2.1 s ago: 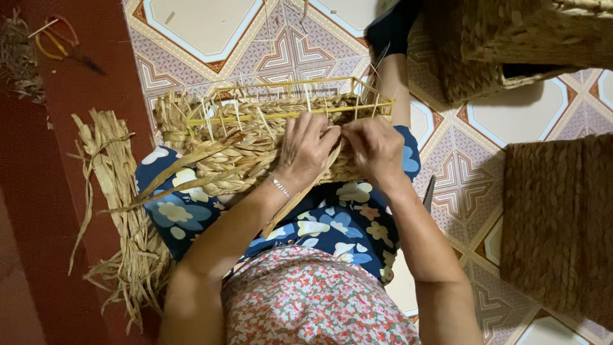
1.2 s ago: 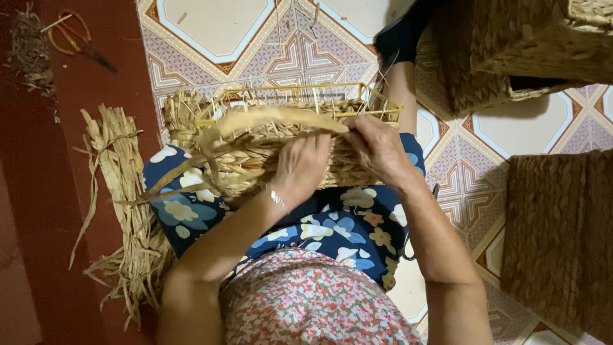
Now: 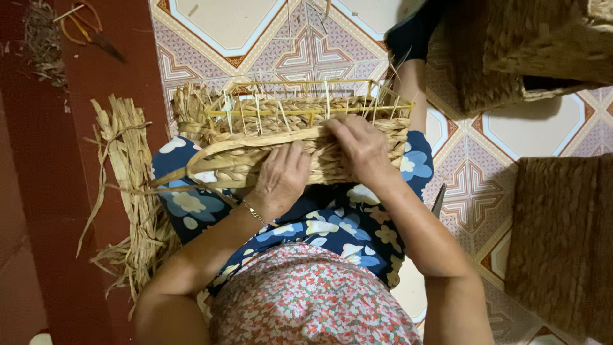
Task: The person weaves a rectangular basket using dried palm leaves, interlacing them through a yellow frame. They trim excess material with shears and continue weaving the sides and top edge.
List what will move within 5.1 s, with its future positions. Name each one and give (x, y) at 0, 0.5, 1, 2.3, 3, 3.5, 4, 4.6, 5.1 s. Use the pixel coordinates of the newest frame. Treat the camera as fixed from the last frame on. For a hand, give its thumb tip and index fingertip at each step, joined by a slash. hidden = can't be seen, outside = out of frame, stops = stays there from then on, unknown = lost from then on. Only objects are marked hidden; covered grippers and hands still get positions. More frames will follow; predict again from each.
dried palm leaf weaving strands: (239, 142) (235, 139) (242, 149) (276, 167) (270, 162) (254, 165) (235, 152) (250, 155) (284, 141)
left hand: (306, 160)/(305, 156) (300, 150)/(296, 137) (317, 117)/(319, 121) (302, 114)/(308, 115) (262, 151)/(262, 146) (263, 176)/(261, 161) (222, 184)/(223, 169) (250, 200)/(249, 194) (271, 145)/(271, 136)
right hand: (337, 137)/(328, 121) (338, 139)/(332, 125) (341, 130)/(341, 121) (330, 130)/(331, 128) (330, 123)/(336, 116) (316, 130)/(314, 126) (312, 132)/(309, 126) (327, 118)/(326, 116) (328, 121)/(334, 110)

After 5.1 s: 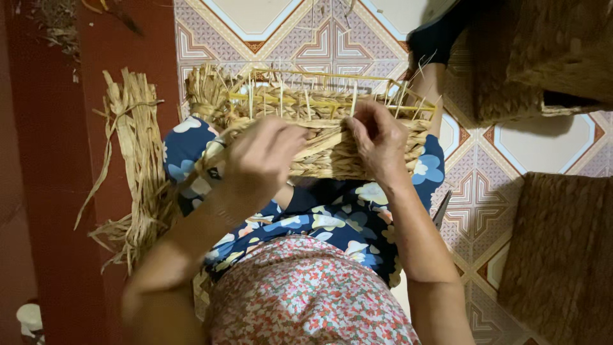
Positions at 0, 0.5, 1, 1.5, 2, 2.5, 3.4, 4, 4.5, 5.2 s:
woven basket with yellow frame: (328, 127) (329, 127) (334, 128) (334, 130) (324, 127) (329, 126) (332, 125) (333, 114) (331, 114) (330, 121)
dried palm leaf weaving strands: (306, 134) (249, 148) (272, 136) (234, 145) (288, 184) (260, 166) (333, 148) (334, 111) (275, 96) (268, 134)
left hand: (295, 138)/(297, 128) (342, 132)/(346, 128) (283, 165)/(284, 154) (193, 192)/(201, 191) (260, 215)/(265, 208) (215, 99)/(210, 104) (310, 67)/(319, 56) (300, 76)/(297, 69) (224, 50)/(217, 29) (279, 112)/(275, 110)
right hand: (351, 118)/(360, 107) (354, 142)/(361, 141) (348, 124)/(348, 111) (343, 132)/(339, 120) (351, 139)/(338, 120) (345, 148)/(349, 140) (334, 154)/(343, 145) (363, 133)/(364, 127) (346, 129)/(342, 108) (349, 131)/(347, 114)

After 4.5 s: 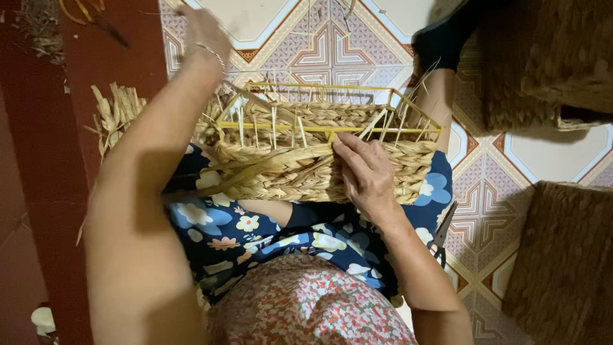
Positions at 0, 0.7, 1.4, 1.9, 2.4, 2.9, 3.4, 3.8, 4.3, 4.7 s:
dried palm leaf weaving strands: (268, 107) (258, 166) (350, 154) (290, 168) (259, 202) (287, 165) (248, 137) (255, 143) (211, 160) (283, 170)
left hand: (212, 61)/(203, 38) (271, 136)/(267, 130) (334, 126)/(336, 122) (273, 181)/(277, 179) (175, 143)/(161, 139) (275, 174)/(278, 164) (306, 195)/(313, 174) (308, 137)/(311, 128) (306, 170)/(293, 138) (281, 161)/(279, 152)
right hand: (342, 158)/(337, 140) (345, 161)/(342, 146) (380, 144)/(392, 122) (335, 168)/(328, 143) (329, 164)/(326, 154) (333, 162)/(322, 140) (334, 142)/(337, 137) (336, 147)/(335, 139) (322, 161)/(318, 149) (320, 135)/(327, 137)

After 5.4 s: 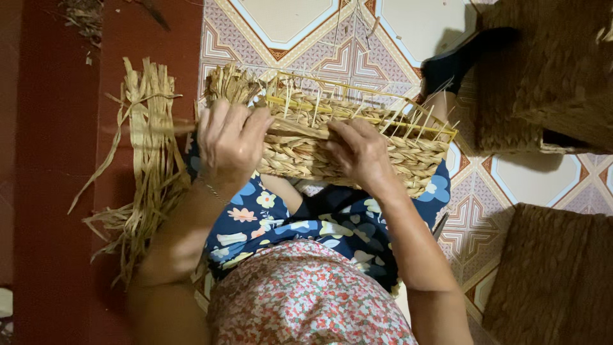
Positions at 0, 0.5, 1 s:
dried palm leaf weaving strands: (283, 127) (286, 130) (237, 147)
left hand: (263, 111)/(263, 110) (328, 126)/(322, 129) (316, 141)/(312, 126)
right hand: (334, 143)/(335, 125) (340, 130)/(341, 124) (331, 127)/(322, 123)

